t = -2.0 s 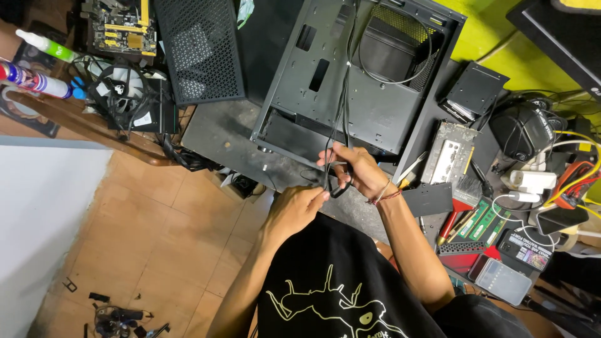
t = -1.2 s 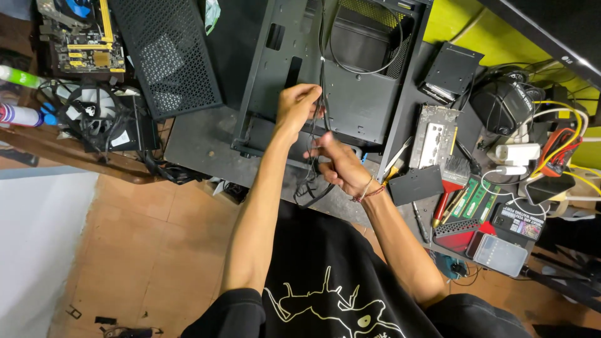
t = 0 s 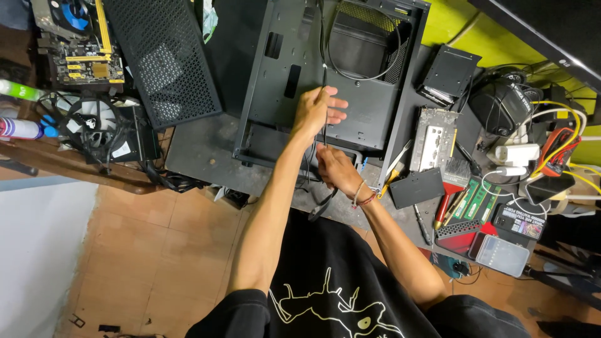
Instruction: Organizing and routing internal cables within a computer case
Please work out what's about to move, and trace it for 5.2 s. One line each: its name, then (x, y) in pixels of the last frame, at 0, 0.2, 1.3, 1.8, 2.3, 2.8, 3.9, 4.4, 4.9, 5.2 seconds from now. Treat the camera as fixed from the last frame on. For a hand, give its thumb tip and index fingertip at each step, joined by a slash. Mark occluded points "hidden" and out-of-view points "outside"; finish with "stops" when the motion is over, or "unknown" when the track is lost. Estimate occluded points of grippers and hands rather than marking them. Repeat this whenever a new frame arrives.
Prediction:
black cable bundle: (325, 127) (322, 126) (317, 74) (317, 66) (318, 67) (311, 74) (319, 101) (320, 117) stops
left hand: (327, 89)/(337, 93) (324, 90)/(335, 93) (323, 31)/(320, 33) (324, 18)/(317, 24) (322, 35)/(321, 30) (325, 24)/(325, 20) (330, 74)/(339, 83) (326, 101)/(335, 111) stops
right hand: (317, 144)/(319, 165) (332, 135)/(322, 142) (315, 61)/(319, 72) (316, 57)/(305, 69) (317, 57)/(306, 72) (316, 58)/(301, 61) (325, 93)/(315, 103) (321, 127)/(309, 149) (329, 145)/(323, 156) (321, 152)/(327, 153)

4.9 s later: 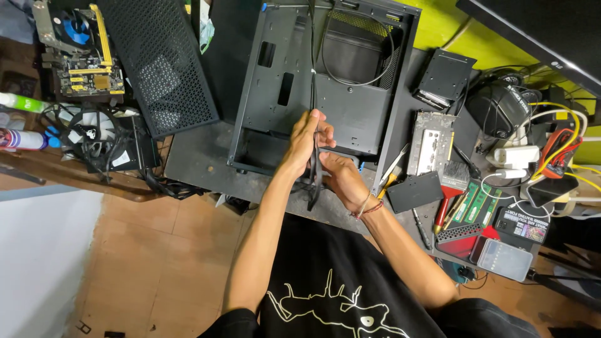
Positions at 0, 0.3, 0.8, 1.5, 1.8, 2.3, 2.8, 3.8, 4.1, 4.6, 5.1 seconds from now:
black cable bundle: (315, 131) (315, 127) (316, 133) (313, 136) (304, 137) (304, 141) (309, 144) (317, 145) (321, 151) (318, 161) (314, 155)
left hand: (315, 111)/(323, 118) (316, 112)/(323, 117) (317, 113)/(320, 120) (316, 123)/(322, 122) (302, 122)/(311, 120) (298, 122)/(308, 120) (304, 123)/(312, 122) (313, 126)/(320, 123) (315, 125)/(323, 123) (315, 120)/(324, 133) (312, 125)/(324, 136)
right hand: (319, 153)/(313, 165) (312, 161)/(318, 161) (315, 158)/(325, 161) (314, 159)/(315, 168) (310, 174)/(307, 176) (318, 194)/(312, 184) (324, 195)/(317, 191) (337, 205)/(326, 217) (339, 207)/(326, 212) (328, 205)/(315, 225) (317, 211)/(313, 226)

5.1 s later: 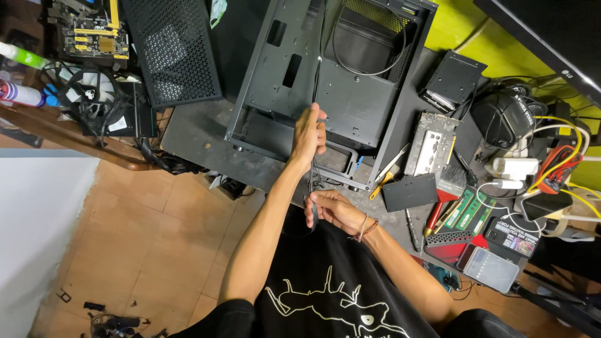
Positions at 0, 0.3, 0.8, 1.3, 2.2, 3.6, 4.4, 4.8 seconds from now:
black cable bundle: (313, 136) (309, 132) (302, 131) (299, 127) (328, 138) (287, 136) (263, 107) (251, 115)
left hand: (314, 104)/(326, 118) (313, 121)/(317, 130) (308, 122)/(311, 136) (299, 118)/(305, 133) (332, 134)/(332, 157) (286, 155)/(286, 149) (244, 167)/(238, 170) (224, 166)/(220, 170)
right hand: (309, 193)/(304, 207) (316, 200)/(310, 206) (309, 212)/(303, 212) (326, 196)/(322, 207) (326, 212)/(340, 213) (288, 121)/(280, 126) (261, 94)/(271, 112) (259, 99)/(250, 102)

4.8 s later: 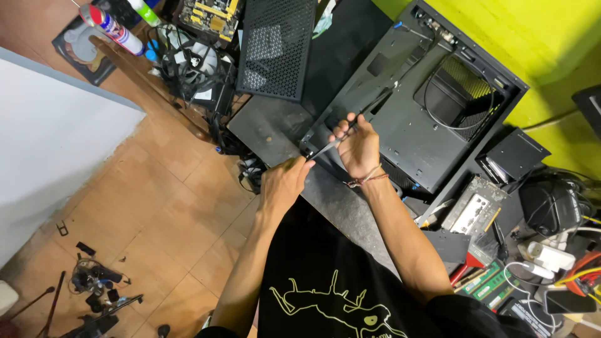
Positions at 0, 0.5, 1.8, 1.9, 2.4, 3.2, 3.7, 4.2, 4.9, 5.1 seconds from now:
black cable bundle: (349, 129) (343, 134) (355, 135) (354, 136) (355, 142) (350, 149) (358, 151) (377, 164) (370, 167) (371, 172)
left hand: (313, 165)/(304, 167) (295, 183)/(282, 183) (354, 143)/(356, 166) (356, 144)/(358, 160) (351, 158)/(352, 165) outside/(510, 321) (486, 285)/(513, 227) (381, 215)/(369, 187) (370, 226)/(360, 229) (371, 230)/(356, 234)
right hand: (359, 117)/(349, 116) (355, 118)/(344, 120) (368, 120)/(354, 124) (369, 122)/(356, 125) (370, 125)/(357, 130) (364, 129)/(353, 135) (373, 141)/(359, 149) (401, 168)/(391, 163) (386, 173)/(382, 168) (391, 174)/(386, 170)

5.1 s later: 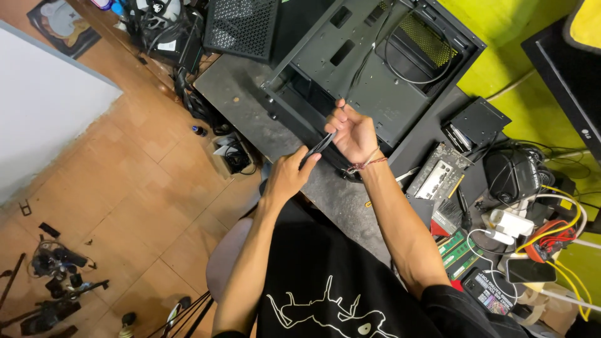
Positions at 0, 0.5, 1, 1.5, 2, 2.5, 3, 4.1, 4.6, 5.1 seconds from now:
black cable bundle: (334, 127) (328, 129) (322, 128) (302, 80) (312, 60) (317, 54) stops
small blue-handled brush: hidden hidden hidden hidden hidden hidden (410, 151) (418, 151) (414, 162) (458, 168)
left hand: (319, 157)/(306, 165) (299, 155)/(280, 164) (277, 148)/(258, 155) (223, 70)/(218, 67) (274, 31)/(279, 31) (391, 122)/(391, 125) (406, 159)/(404, 164) (429, 155)/(418, 165) (427, 157)/(419, 166) (431, 164)/(417, 168)
right hand: (344, 107)/(339, 102) (337, 103)/(333, 97) (329, 98)/(322, 91) (308, 56)/(294, 53) (309, 50)/(303, 66) (398, 127)/(393, 132) (404, 176)/(399, 172) (385, 167)/(393, 170) (384, 176)/(393, 174) (419, 174)/(411, 172)

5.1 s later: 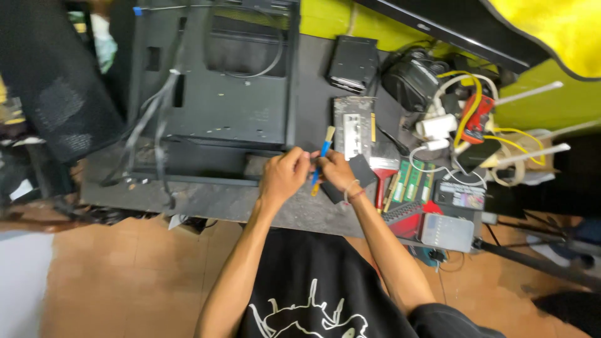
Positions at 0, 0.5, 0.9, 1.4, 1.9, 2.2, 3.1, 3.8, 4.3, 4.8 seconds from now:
black cable bundle: (158, 105) (158, 105) (158, 105) (140, 111) (154, 108) (145, 107) (159, 108) stops
small blue-handled brush: (325, 148) (197, 143) (112, 152) (61, 169) (92, 165) (70, 164) (177, 111) (178, 145) (204, 149) (197, 133)
left hand: (307, 155)/(299, 165) (189, 178)/(187, 174) (122, 181)/(76, 162) (67, 154)/(61, 152) (79, 150)/(64, 138) (66, 146)/(58, 140) (146, 143)/(142, 129) (218, 169)/(217, 164) (264, 172)/(264, 167) (261, 143)/(250, 142)
right hand: (317, 158)/(312, 158) (247, 146)/(237, 138) (173, 156)/(168, 150) (139, 167)/(137, 169) (168, 164)/(167, 170) (148, 165)/(144, 166) (245, 137)/(246, 132) (249, 121)/(251, 119) (277, 118)/(279, 112) (290, 119)/(284, 116)

